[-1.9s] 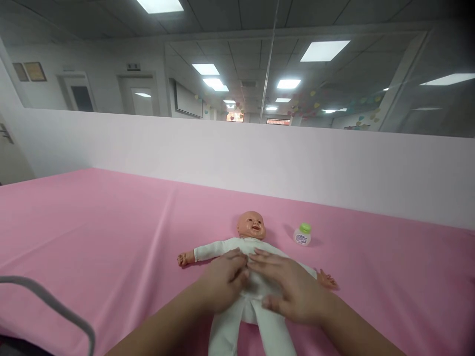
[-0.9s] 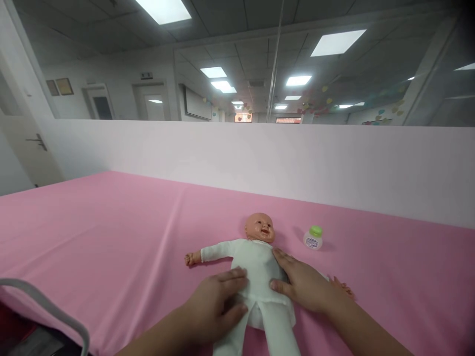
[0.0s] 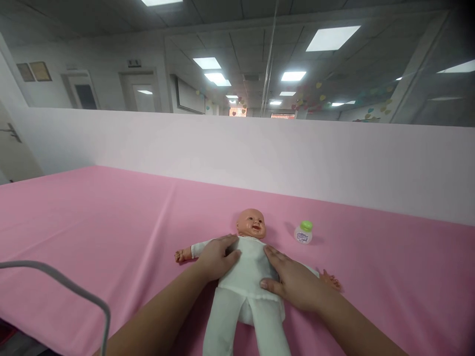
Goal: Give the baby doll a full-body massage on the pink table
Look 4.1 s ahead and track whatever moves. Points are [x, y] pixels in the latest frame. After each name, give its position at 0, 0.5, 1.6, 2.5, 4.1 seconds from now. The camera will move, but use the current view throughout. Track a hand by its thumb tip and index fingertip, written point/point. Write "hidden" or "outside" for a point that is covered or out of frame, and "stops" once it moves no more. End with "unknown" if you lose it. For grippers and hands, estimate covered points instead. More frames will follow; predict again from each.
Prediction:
left hand: [242, 252]/[244, 239] [237, 251]/[240, 238] [261, 300]/[270, 294] [242, 249]/[243, 238] [271, 292]/[266, 254]
right hand: [263, 285]/[267, 250] [248, 334]/[240, 280] [264, 268]/[272, 249] [260, 300]/[250, 278] [265, 265]/[267, 247]

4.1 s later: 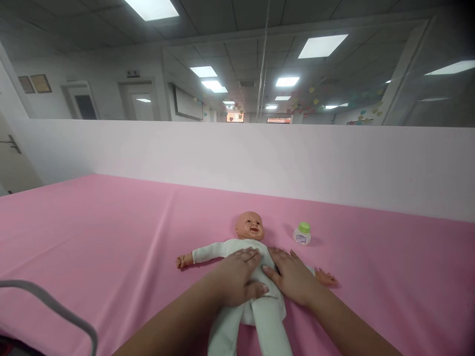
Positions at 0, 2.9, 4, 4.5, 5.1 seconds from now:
left hand: [270, 293]/[265, 256] [252, 265]/[254, 245] [223, 260]/[230, 258] [188, 268]/[186, 266] [195, 253]/[192, 244]

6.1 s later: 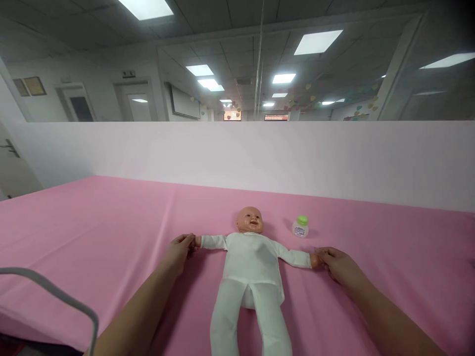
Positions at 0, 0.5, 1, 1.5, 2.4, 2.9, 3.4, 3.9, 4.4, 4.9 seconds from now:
left hand: [197, 235]/[195, 239] [197, 239]/[197, 239] [197, 238]/[197, 239] [199, 236]/[197, 241] [199, 237]/[198, 240] [199, 237]/[198, 240] [200, 238]/[199, 242] [201, 241]/[199, 239] [200, 236]/[199, 241] [203, 246]/[200, 239]

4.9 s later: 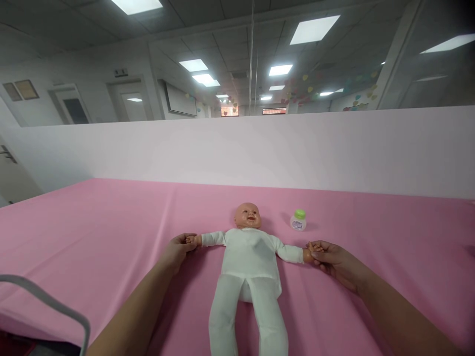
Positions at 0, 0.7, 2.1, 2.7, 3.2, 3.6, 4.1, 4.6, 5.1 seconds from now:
left hand: [201, 243]/[198, 237] [199, 244]/[198, 236] [198, 239]/[198, 237] [199, 237]/[199, 239] [202, 243]/[199, 239] [199, 238]/[195, 237] [192, 237]/[190, 234] [192, 231]/[188, 228] [234, 243]/[237, 234]
right hand: [310, 250]/[308, 249] [311, 252]/[311, 246] [310, 246]/[303, 244] [309, 243]/[307, 253] [306, 253]/[303, 245] [314, 242]/[316, 239] [315, 238]/[316, 240] [316, 235]/[318, 236] [271, 247]/[269, 235]

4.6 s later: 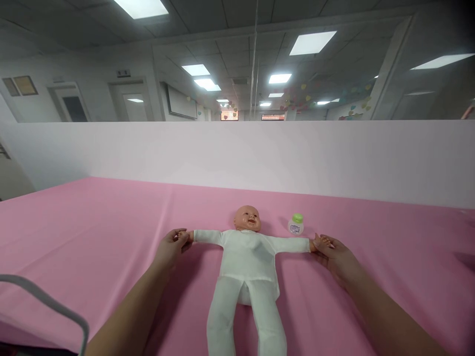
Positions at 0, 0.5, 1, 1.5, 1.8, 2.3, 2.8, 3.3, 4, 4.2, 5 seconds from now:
left hand: [191, 233]/[187, 230] [233, 246]/[237, 237] [238, 264]/[248, 255] [214, 230]/[215, 230] [201, 230]/[202, 233] [211, 228]/[206, 227] [236, 261]/[245, 245] [238, 257]/[243, 241] [199, 232]/[198, 235] [201, 230]/[203, 232] [233, 265]/[244, 248]
right hand: [314, 239]/[316, 240] [270, 250]/[268, 238] [263, 270]/[251, 261] [287, 237]/[288, 229] [300, 236]/[299, 237] [288, 236]/[301, 222] [269, 270]/[251, 265] [266, 267]/[251, 259] [297, 240]/[298, 238] [298, 237]/[300, 234] [269, 274]/[248, 256]

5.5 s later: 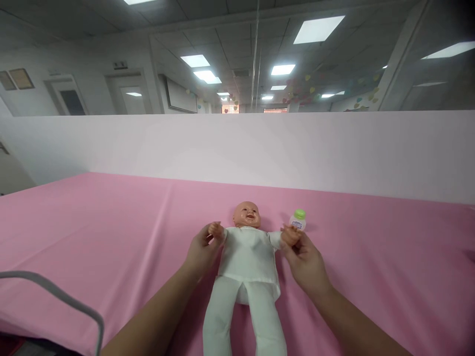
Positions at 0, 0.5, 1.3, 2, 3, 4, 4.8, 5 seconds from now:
left hand: [225, 236]/[225, 228] [198, 226]/[200, 229] [236, 254]/[241, 239] [230, 244]/[234, 233] [211, 225]/[213, 224] [221, 232]/[224, 229] [205, 228]/[202, 226] [214, 231]/[209, 222]
right hand: [278, 245]/[278, 232] [295, 236]/[294, 235] [270, 267]/[257, 253] [274, 258]/[270, 242] [297, 231]/[307, 222] [280, 245]/[280, 229] [303, 229]/[302, 226] [296, 231]/[301, 218]

